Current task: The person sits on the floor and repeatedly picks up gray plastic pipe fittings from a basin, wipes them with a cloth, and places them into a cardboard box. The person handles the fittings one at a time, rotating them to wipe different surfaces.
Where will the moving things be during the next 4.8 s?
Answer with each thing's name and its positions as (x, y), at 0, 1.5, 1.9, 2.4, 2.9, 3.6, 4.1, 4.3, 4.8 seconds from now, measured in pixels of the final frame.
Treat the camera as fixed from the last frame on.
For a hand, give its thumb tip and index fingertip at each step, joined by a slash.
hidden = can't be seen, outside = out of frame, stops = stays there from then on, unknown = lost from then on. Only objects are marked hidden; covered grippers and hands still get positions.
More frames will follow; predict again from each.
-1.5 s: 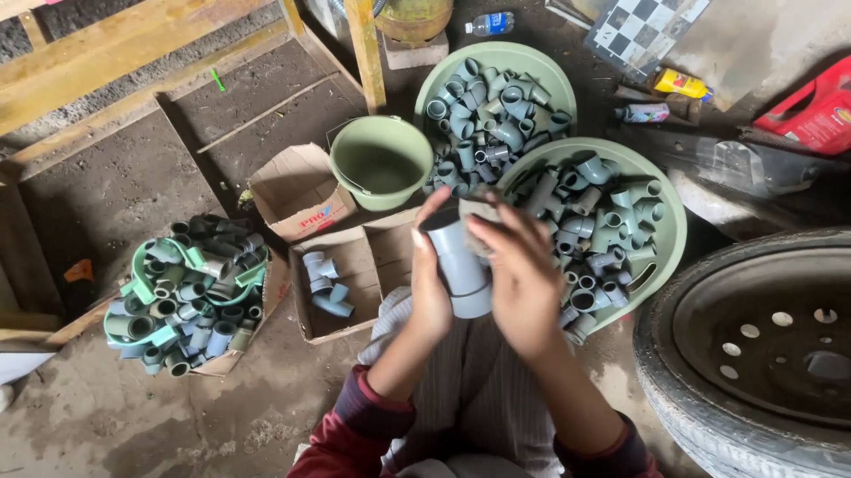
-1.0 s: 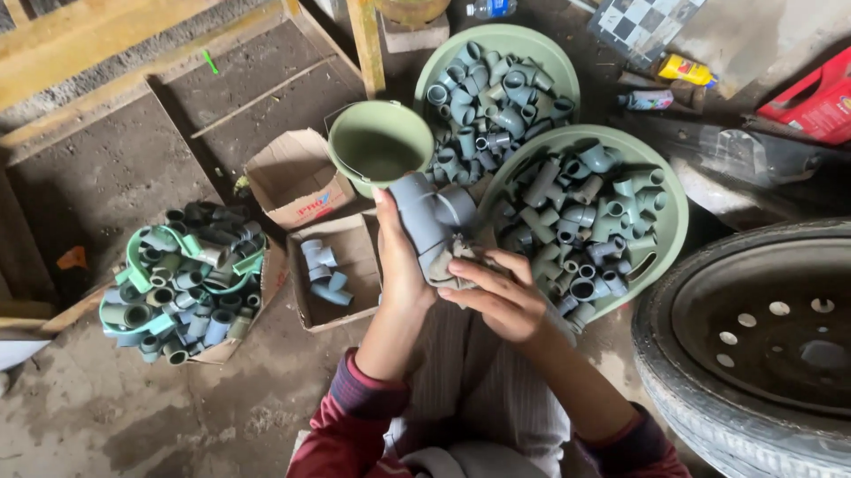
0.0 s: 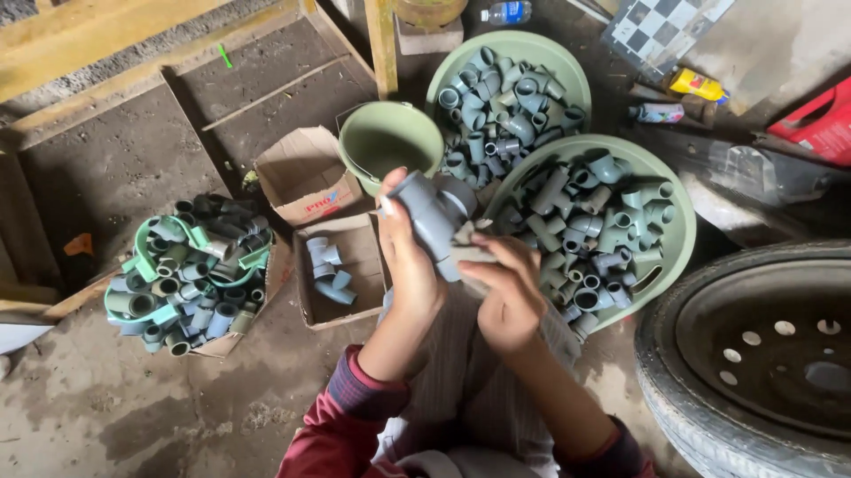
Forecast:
large blue-gray tee fitting: (433, 219) (452, 257) (474, 264) (572, 267) (570, 271) (341, 235) (333, 308) (331, 314) (339, 302)
gray-beige cloth: (472, 246) (493, 245) (514, 274) (619, 282) (618, 278) (607, 274) (599, 272) stops
left hand: (388, 203)/(407, 169) (440, 235)/(432, 184) (444, 225)/(463, 197) (612, 230)/(582, 223) (601, 251)/(575, 247) (335, 230)/(318, 222) (342, 310)/(303, 305) (350, 309)/(311, 296) (357, 304)/(312, 294)
right hand: (495, 270)/(459, 266) (501, 269)/(475, 260) (516, 296)/(497, 289) (611, 283)/(630, 266) (610, 274)/(621, 263) (355, 235)/(354, 214) (342, 292)/(323, 284) (335, 299)/(318, 294) (350, 292)/(356, 281)

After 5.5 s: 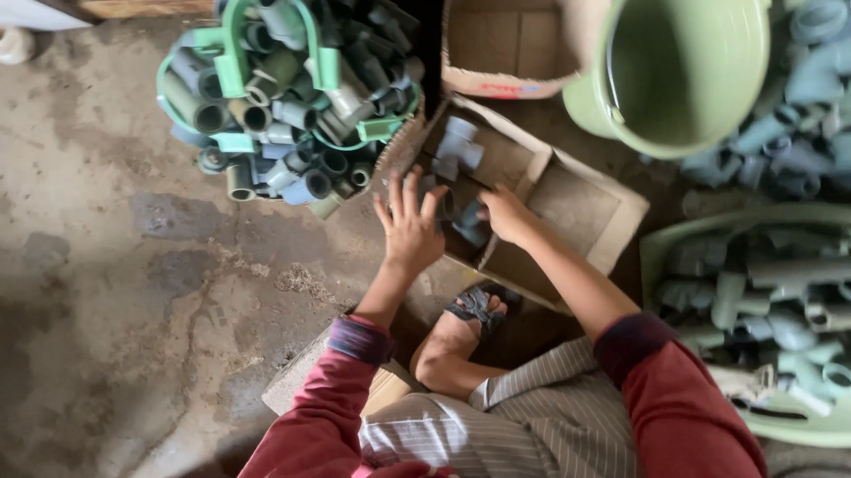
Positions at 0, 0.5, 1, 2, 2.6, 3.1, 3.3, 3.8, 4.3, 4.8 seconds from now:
large blue-gray tee fitting: (433, 203) (475, 223) stops
gray-beige cloth: (745, 382) (745, 382) (745, 382) (745, 382) (730, 386) (788, 470) outside (725, 425) outside outside
gray-green tee fitting: hidden hidden hidden hidden (791, 391) (791, 391) (791, 391) (746, 366) outside outside
shallow divided cardboard box: (513, 207) (560, 207) (554, 205) (553, 215) (541, 213) stops
left hand: (437, 229)/(442, 188) (485, 243)/(476, 207) (490, 251)/(472, 215) (548, 222)/(548, 181) (702, 366)/(705, 360) outside/(767, 477) (759, 440)/(740, 433) (700, 371)/(701, 334) outside outside
right hand: (479, 208)/(481, 206) (521, 221)/(525, 219) (515, 226)/(525, 234) (600, 264)/(597, 252) (720, 396)/(727, 403) (771, 444)/(762, 420) (753, 455)/(773, 462) (751, 415)/(760, 403) outside outside

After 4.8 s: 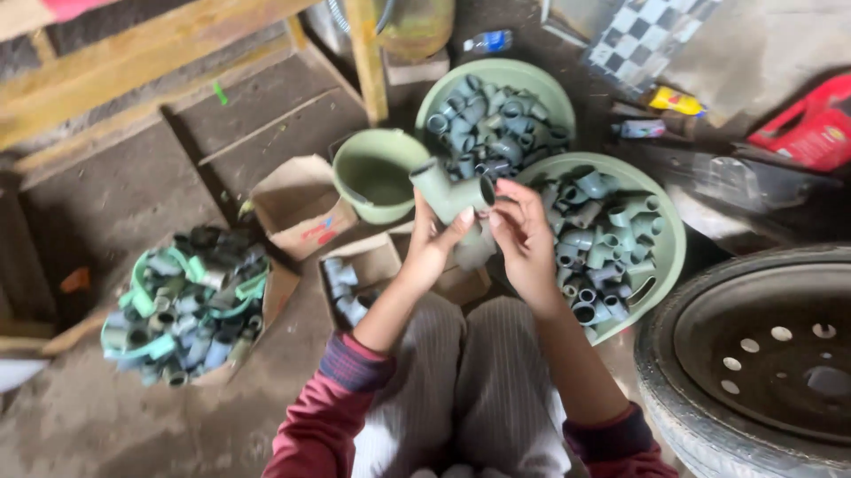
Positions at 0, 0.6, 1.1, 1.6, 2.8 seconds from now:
gray-beige cloth: (481, 242) (482, 256) (496, 210) (489, 247) (475, 282)
gray-green tee fitting: (449, 197) (446, 201) (458, 206) (458, 208) (444, 216)
left hand: (464, 211)/(434, 165) (463, 216)/(446, 189) (446, 205)/(446, 190) (453, 215)/(451, 200) (423, 210)/(449, 196)
right hand: (495, 218)/(504, 183) (503, 211)/(505, 213) (508, 228)/(506, 222) (492, 216)/(490, 199) (478, 243)/(468, 240)

